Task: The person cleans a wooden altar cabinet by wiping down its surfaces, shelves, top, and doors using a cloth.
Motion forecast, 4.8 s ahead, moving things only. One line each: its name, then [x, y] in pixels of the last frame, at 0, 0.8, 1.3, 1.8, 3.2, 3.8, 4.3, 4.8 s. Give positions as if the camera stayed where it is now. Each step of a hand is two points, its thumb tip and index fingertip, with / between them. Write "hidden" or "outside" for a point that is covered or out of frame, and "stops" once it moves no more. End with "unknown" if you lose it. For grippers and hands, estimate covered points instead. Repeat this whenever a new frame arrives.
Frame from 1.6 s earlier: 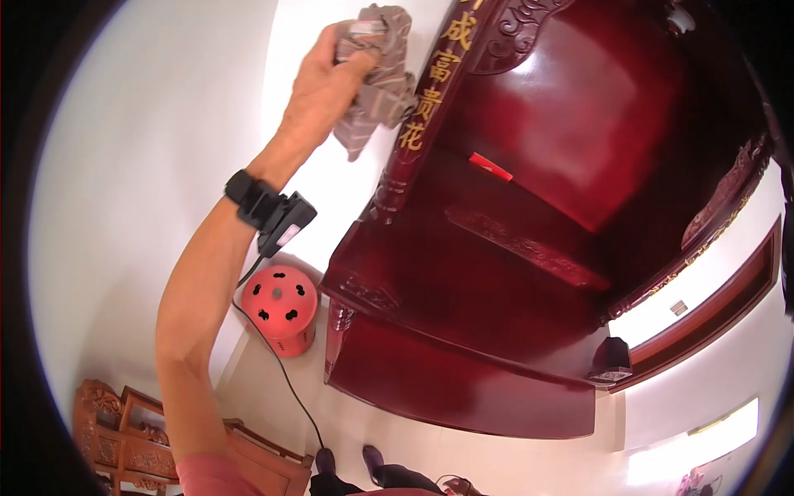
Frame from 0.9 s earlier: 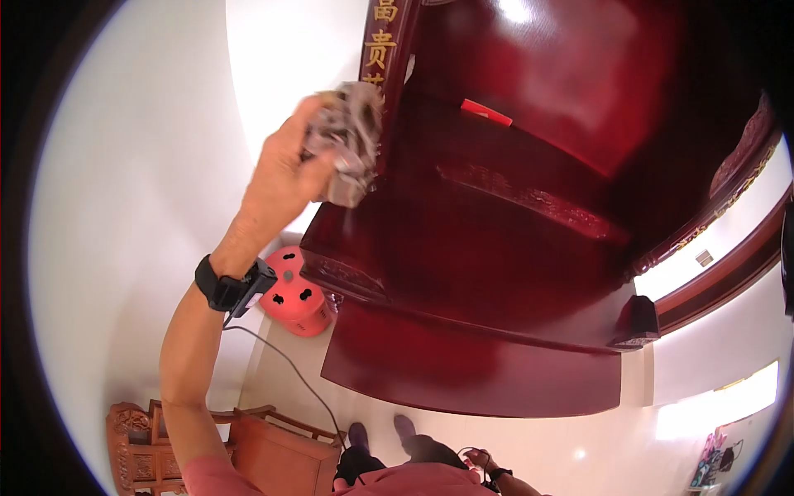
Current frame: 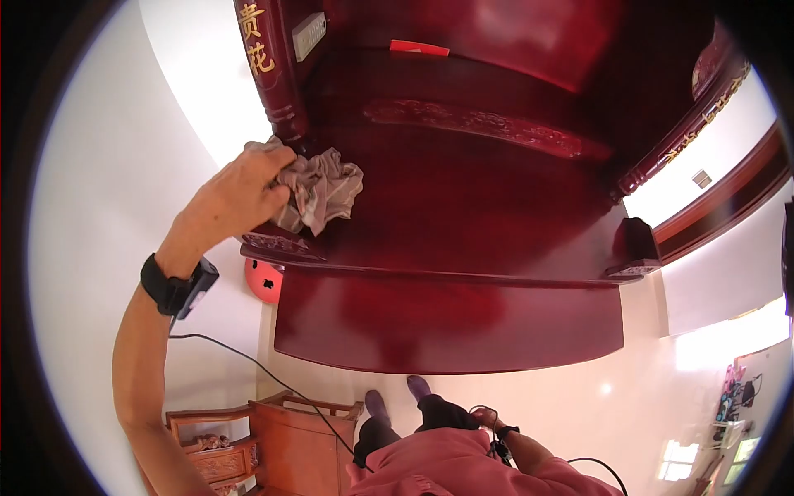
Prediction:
grey-brown striped cloth: [313, 188] [429, 229] [432, 233] [425, 238] [602, 295] [617, 317] [436, 303] [337, 309]
left hand: [278, 190]/[289, 156] [407, 242]/[416, 199] [406, 248]/[422, 203] [408, 246]/[415, 206] [593, 326]/[618, 296] [611, 373]/[627, 358] [389, 321]/[406, 284] [327, 329]/[327, 288]
right hand: [472, 424]/[468, 419] [468, 399]/[468, 405] [489, 395]/[488, 403] [501, 435]/[502, 441] [520, 418]/[520, 420] [520, 418]/[518, 417] [518, 424]/[514, 420] [507, 412]/[506, 414]

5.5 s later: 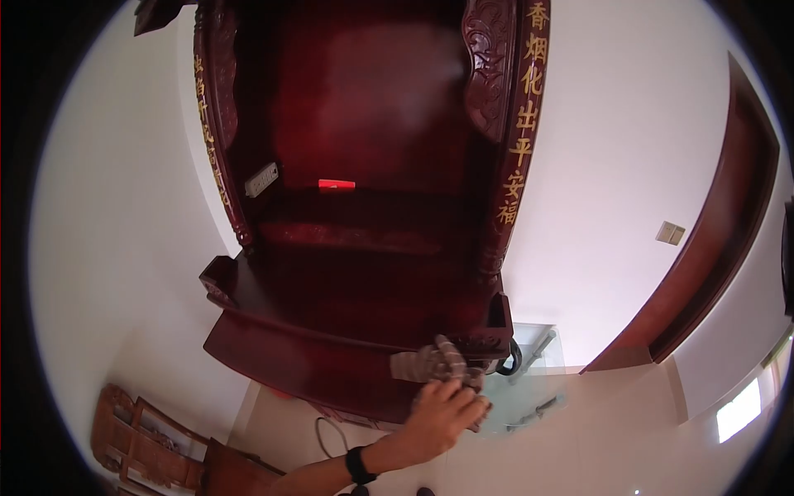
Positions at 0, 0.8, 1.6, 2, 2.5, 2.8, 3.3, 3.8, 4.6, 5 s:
grey-brown striped cloth: [440, 370] [444, 469] outside outside outside outside outside [327, 461] [340, 412] [426, 433]
left hand: [473, 420]/[494, 400] [454, 485]/[462, 468] outside outside outside outside outside outside outside outside
right hand: outside/[465, 495] outside [384, 490]/[376, 482] outside [347, 480]/[345, 488] [333, 482]/[336, 491] [306, 473]/outside [317, 463]/[320, 460] [351, 409]/[337, 406] [428, 428]/[426, 424]

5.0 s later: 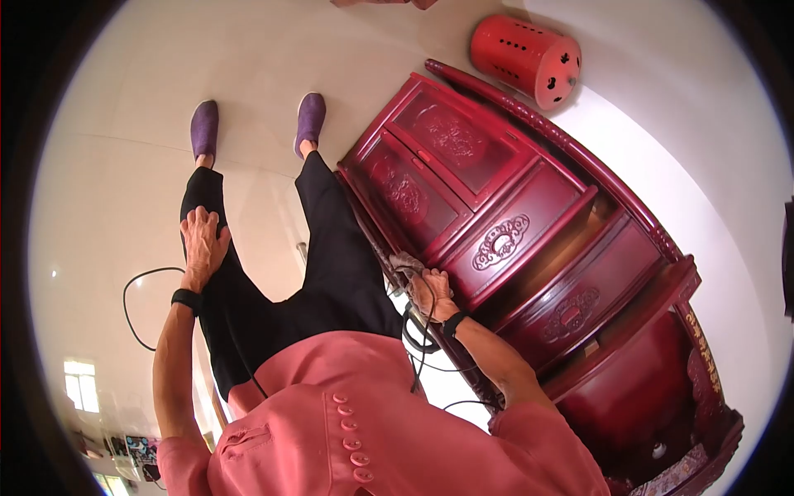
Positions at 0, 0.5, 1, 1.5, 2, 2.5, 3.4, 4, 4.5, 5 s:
grey-brown striped cloth: [404, 273] [473, 147] [417, 179] [402, 176] [415, 126] [370, 176] [452, 161] [404, 120] [401, 76] [390, 90]
left hand: [220, 230]/[214, 220] [229, 228]/[223, 218] [222, 230]/[216, 220] [225, 229]/[220, 217] [228, 228]/[223, 215] [227, 228]/[222, 215] [226, 225]/[221, 213] [230, 222]/[226, 205] stops
right hand: [415, 286]/[418, 279] [489, 146]/[494, 135] [412, 201]/[420, 187] [412, 168]/[414, 165] [417, 125]/[423, 116] [372, 182]/[375, 183] [449, 167]/[456, 154] [398, 121]/[407, 111] [404, 81]/[408, 71] [382, 98]/[386, 99]

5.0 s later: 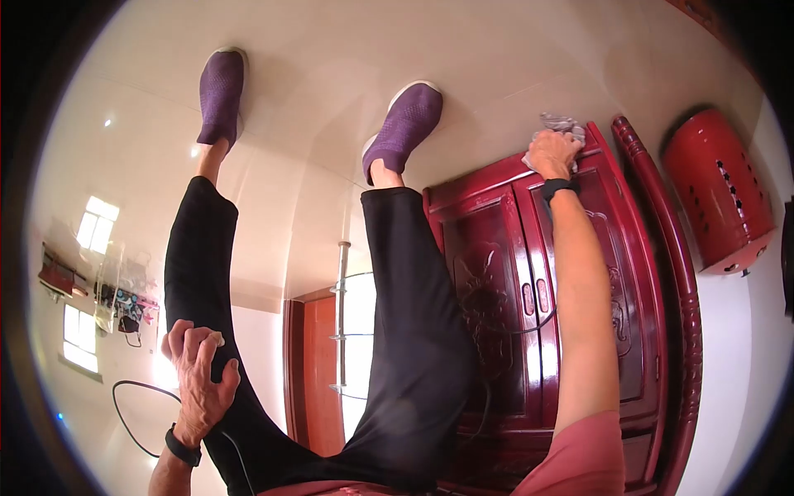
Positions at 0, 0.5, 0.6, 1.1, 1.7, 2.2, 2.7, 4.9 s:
grey-brown striped cloth: [557, 136] [449, 178] [421, 191] [492, 207] [622, 266] [625, 390] [604, 293] [433, 396]
left hand: [227, 366]/[217, 339] [226, 368]/[216, 344] [225, 368]/[216, 344] [222, 368]/[214, 350] [217, 371]/[209, 358] [212, 376]/[198, 369] [220, 374]/[208, 365] [215, 377]/[207, 371]
right hand: [540, 143]/[545, 144] [430, 191]/[434, 192] [415, 202]/[420, 204] [495, 207]/[498, 205] [621, 276]/[638, 260] [613, 397]/[640, 389] [591, 298]/[611, 296] [460, 401]/[443, 400]

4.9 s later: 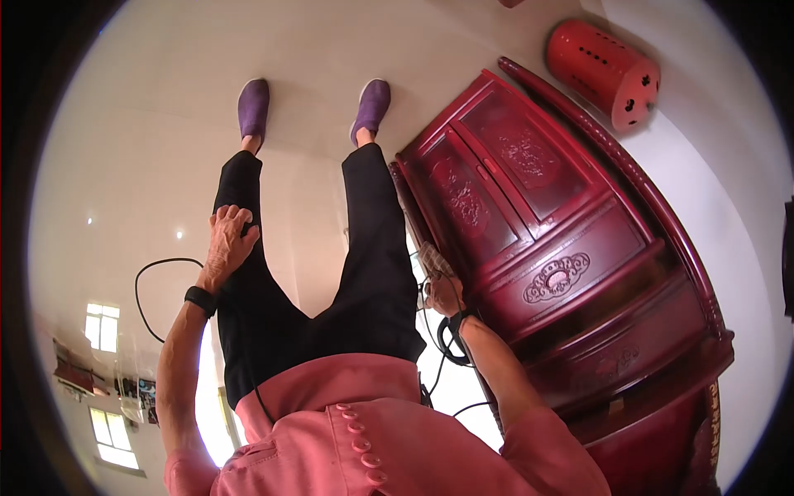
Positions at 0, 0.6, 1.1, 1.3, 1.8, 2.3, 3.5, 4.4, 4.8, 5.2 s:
grey-brown striped cloth: [432, 270] [419, 238] [412, 219] [405, 250] [419, 275] [453, 214] [563, 166] [480, 224] [572, 142] [655, 191]
left hand: [251, 230]/[248, 219] [256, 226]/[253, 213] [257, 225]/[256, 212] [256, 226]/[253, 214] [252, 227]/[247, 218] [254, 225]/[249, 217] [257, 220]/[250, 215] [254, 222]/[248, 218] [262, 222]/[256, 219] [268, 218]/[262, 209]
right hand: [457, 271]/[441, 270] [403, 258]/[409, 257] [396, 233]/[398, 233] [406, 264]/[408, 265] [417, 291]/[418, 279] [450, 233]/[456, 228] [551, 175]/[566, 173] [479, 228]/[492, 222] [582, 144]/[592, 139] [660, 195]/[673, 183]

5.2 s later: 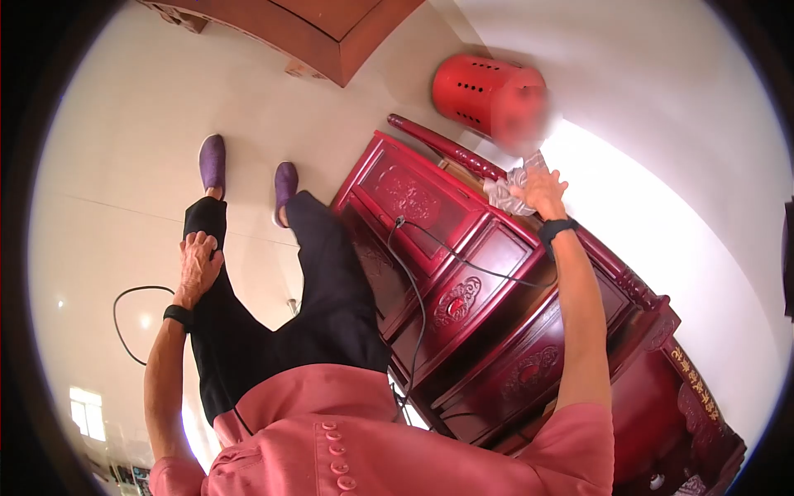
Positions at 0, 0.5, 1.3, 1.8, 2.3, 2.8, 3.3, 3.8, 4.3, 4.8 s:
grey-brown striped cloth: [512, 188] [486, 158] [443, 150] [486, 182] [445, 154] [456, 166] [500, 192] [448, 159] [415, 139] [405, 134]
left hand: [215, 253]/[212, 246] [224, 238]/[221, 232] [227, 232]/[223, 226] [219, 231]/[214, 227] [226, 230]/[222, 223] [222, 230]/[217, 225] [216, 230]/[210, 228] [242, 138]/[249, 112] [324, 16]/outside [318, 29]/[329, 4]
right hand: [517, 190]/[530, 176] [481, 165]/[489, 155] [443, 142]/[453, 129] [488, 184]/[498, 160] [445, 146]/[452, 137] [460, 165]/[467, 140] [505, 198]/[515, 170] [449, 151]/[462, 139] [415, 132]/[430, 119] [414, 135]/[417, 123]

